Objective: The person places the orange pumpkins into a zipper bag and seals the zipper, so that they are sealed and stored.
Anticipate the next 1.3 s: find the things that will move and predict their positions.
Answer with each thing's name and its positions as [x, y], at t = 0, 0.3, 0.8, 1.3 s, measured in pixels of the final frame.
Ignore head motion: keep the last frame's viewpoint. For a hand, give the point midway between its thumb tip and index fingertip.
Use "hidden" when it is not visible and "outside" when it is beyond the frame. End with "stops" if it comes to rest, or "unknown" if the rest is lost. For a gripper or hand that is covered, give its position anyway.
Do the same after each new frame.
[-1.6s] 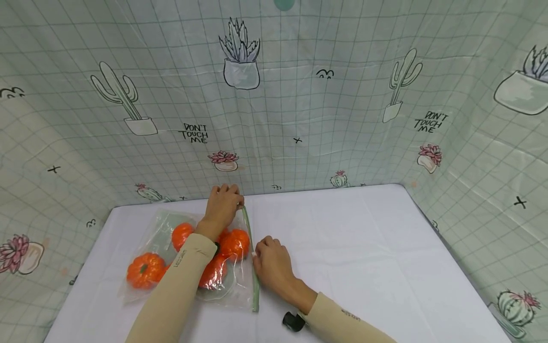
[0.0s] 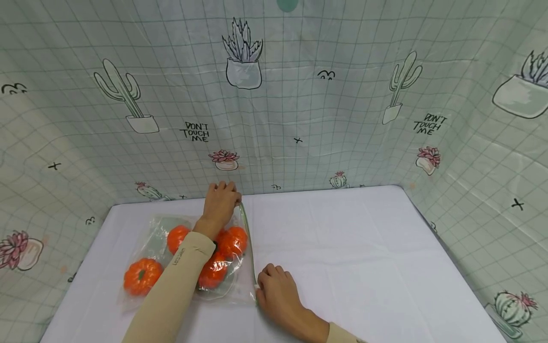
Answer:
right hand: [262, 288] [262, 294] [264, 300] [263, 301]

